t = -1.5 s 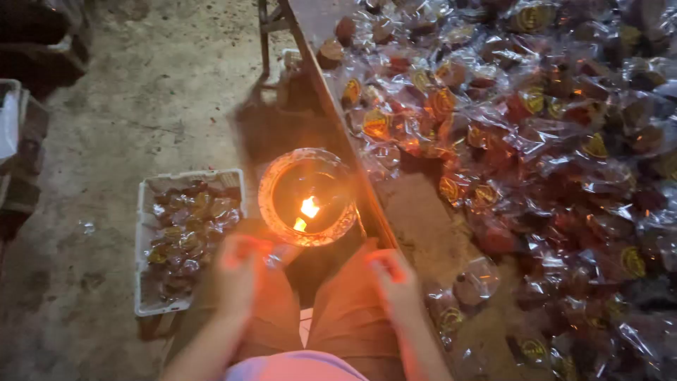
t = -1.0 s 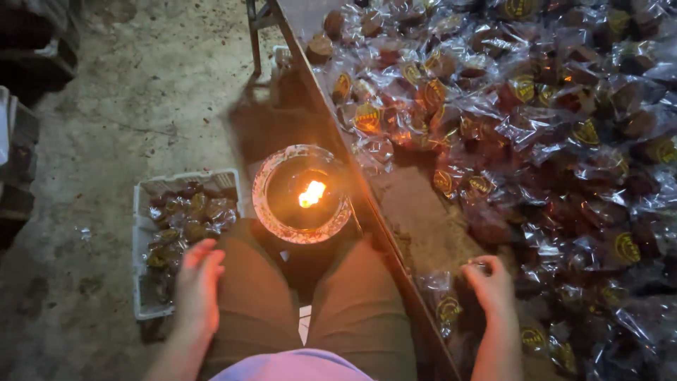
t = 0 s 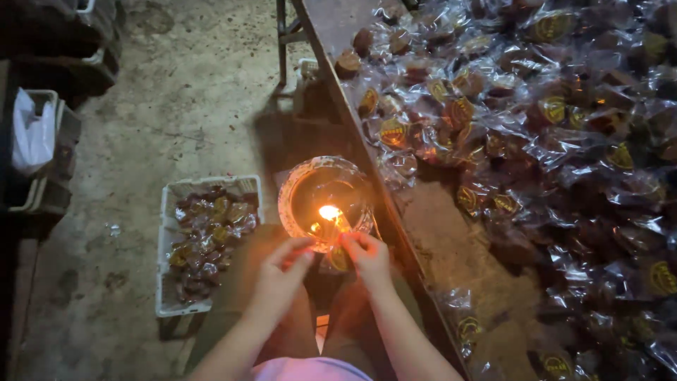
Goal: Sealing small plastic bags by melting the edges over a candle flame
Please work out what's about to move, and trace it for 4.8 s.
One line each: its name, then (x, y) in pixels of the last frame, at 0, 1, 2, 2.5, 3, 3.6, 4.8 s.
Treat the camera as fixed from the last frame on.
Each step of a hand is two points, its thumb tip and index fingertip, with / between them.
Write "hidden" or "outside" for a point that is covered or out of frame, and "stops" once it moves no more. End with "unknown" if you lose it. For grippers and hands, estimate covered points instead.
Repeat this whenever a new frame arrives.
small clear bag with brown disc: (337, 250) (235, 246) hidden hidden hidden hidden hidden
small clear bag with brown disc: hidden (445, 295) (336, 255) (357, 282) hidden hidden hidden
small clear bag with brown disc: (467, 328) (467, 328) (467, 328) (467, 328) (471, 312) (372, 313) (324, 267)
left hand: (309, 259)/(312, 243) (210, 250)/(213, 237) (333, 257)/(326, 242) (348, 309)/(369, 297) (253, 265)/(238, 234) (381, 312)/(380, 310) (314, 265)/(304, 259)
right hand: (347, 240)/(342, 241) (452, 289)/(448, 279) (350, 248)/(350, 248) (361, 274)/(369, 276) (459, 299)/(461, 299) (417, 267)/(421, 276) (355, 266)/(350, 261)

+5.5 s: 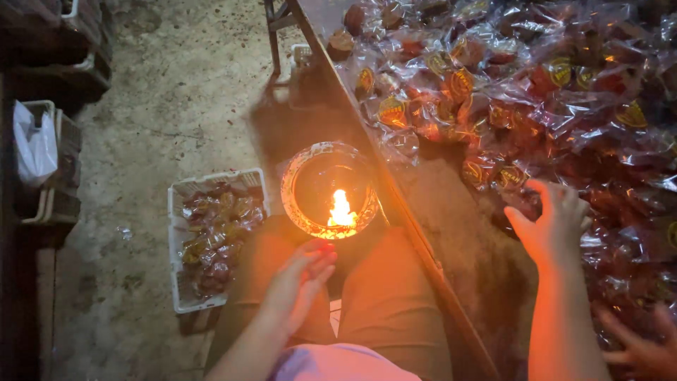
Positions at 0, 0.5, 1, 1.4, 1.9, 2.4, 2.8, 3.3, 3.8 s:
small clear bag with brown disc: (526, 205) (395, 270) (361, 297) (344, 287) (336, 239) (365, 263) (266, 250) hidden hidden
small clear bag with brown disc: hidden hidden hidden (506, 264) (506, 264) (506, 264) (509, 251) (399, 269) (340, 276)
left hand: (312, 258)/(320, 244) (345, 273)/(367, 259) (372, 306)/(373, 288) (333, 259)/(337, 260) (341, 247)/(328, 236) (359, 284)/(366, 279) (273, 265)/(265, 244) (371, 305)/(366, 264) (343, 281)/(343, 278)
right hand: (509, 213)/(530, 186) (429, 264)/(423, 265) (388, 269)/(393, 270) (351, 279)/(343, 266) (344, 224)/(345, 223) (376, 252)/(387, 246) (482, 243)/(507, 237) (414, 277)/(418, 242) (359, 296)/(356, 267)

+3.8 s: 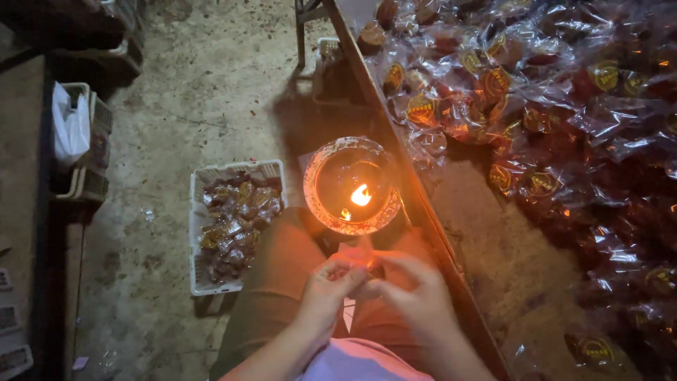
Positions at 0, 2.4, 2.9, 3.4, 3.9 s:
small clear bag with brown disc: (360, 267) (295, 230) (273, 244) hidden hidden
small clear bag with brown disc: hidden hidden hidden (519, 222) (391, 279)
left hand: (359, 273)/(359, 271) (252, 238)/(252, 230) (241, 247)/(240, 240) (222, 248)/(212, 235) (390, 291)/(389, 262)

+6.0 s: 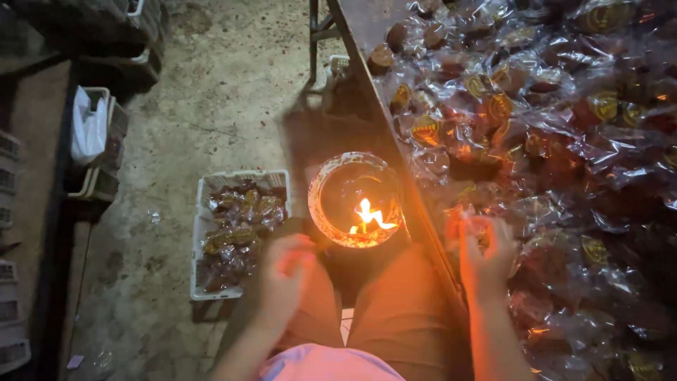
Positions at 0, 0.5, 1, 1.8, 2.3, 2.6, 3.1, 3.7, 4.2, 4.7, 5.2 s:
small clear bag with brown disc: (467, 230) (380, 311) (358, 294) (356, 261) (252, 217) hidden hidden hidden hidden hidden hidden
small clear bag with brown disc: hidden (488, 234) (488, 234) (488, 234) (488, 234) (483, 230) (439, 251) (369, 278) (369, 256) (352, 263) hidden
small clear bag with brown disc: hidden hidden hidden hidden hidden hidden (558, 261) (558, 261) (558, 261) (558, 261) (524, 257)
left hand: (310, 263)/(306, 244) (387, 315)/(388, 310) (356, 265)/(361, 269) (352, 260)/(349, 244) (242, 239)/(236, 229) (251, 255)/(247, 246) (371, 302)/(375, 273) (368, 286)/(371, 282) (300, 243)/(303, 236) (347, 268)/(349, 260) (235, 255)/(228, 239)
right hand: (463, 227)/(466, 226) (415, 271)/(427, 246) (365, 293)/(360, 291) (363, 268)/(357, 264) (400, 272)/(387, 266) (461, 240)/(465, 229) (428, 261)/(433, 240) (389, 288)/(390, 276) (379, 251)/(376, 254) (362, 266)/(355, 261) (490, 258)/(509, 241)

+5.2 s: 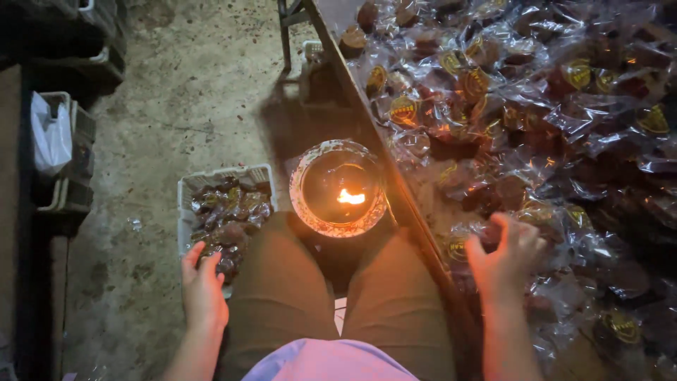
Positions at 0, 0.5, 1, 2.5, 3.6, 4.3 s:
small clear bag with brown disc: (506, 233) (411, 263) (369, 301) (347, 245) hidden hidden
small clear bag with brown disc: (451, 177) (451, 177) (451, 177) (451, 177) (455, 183) (368, 276)
left hand: (217, 257)/(209, 241) (361, 295)/(358, 248) (373, 312)/(373, 302) (352, 257)/(340, 233) (267, 258)/(258, 229) (365, 279)/(360, 245)
right hand: (473, 236)/(490, 218) (443, 273)/(435, 280) (412, 258)/(414, 257) (357, 238)/(358, 230) (453, 191)/(452, 162) (386, 313)/(385, 275)

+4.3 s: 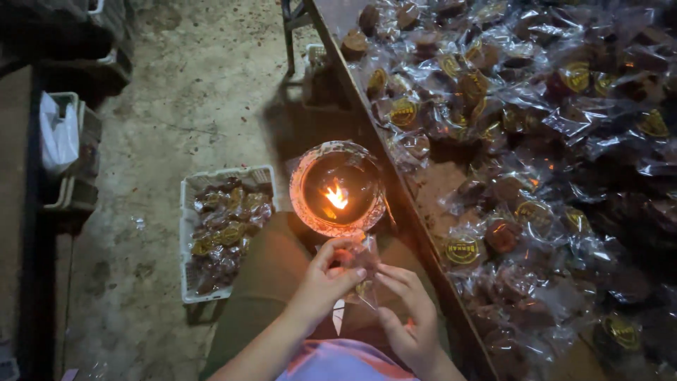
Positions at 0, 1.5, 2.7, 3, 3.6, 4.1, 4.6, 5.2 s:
small clear bag with brown disc: (361, 273) (341, 285) (335, 256) hidden hidden hidden hidden hidden
small clear bag with brown disc: (462, 250) (462, 250) (462, 250) (462, 251) (378, 261) (372, 266) (373, 289) (344, 241)
left hand: (360, 277)/(355, 243) (333, 259)/(332, 250) (330, 263)/(323, 247) (255, 242)/(255, 232) (380, 286)/(371, 238) (365, 278)/(365, 248) (379, 304)/(381, 298) (332, 242)/(329, 231)
right hand: (380, 311)/(379, 273) (347, 288)/(344, 278) (384, 234)/(372, 249) (460, 253)/(485, 244) (452, 261)/(455, 239) (392, 281)/(385, 265) (418, 240)/(419, 255) (350, 231)/(351, 234)

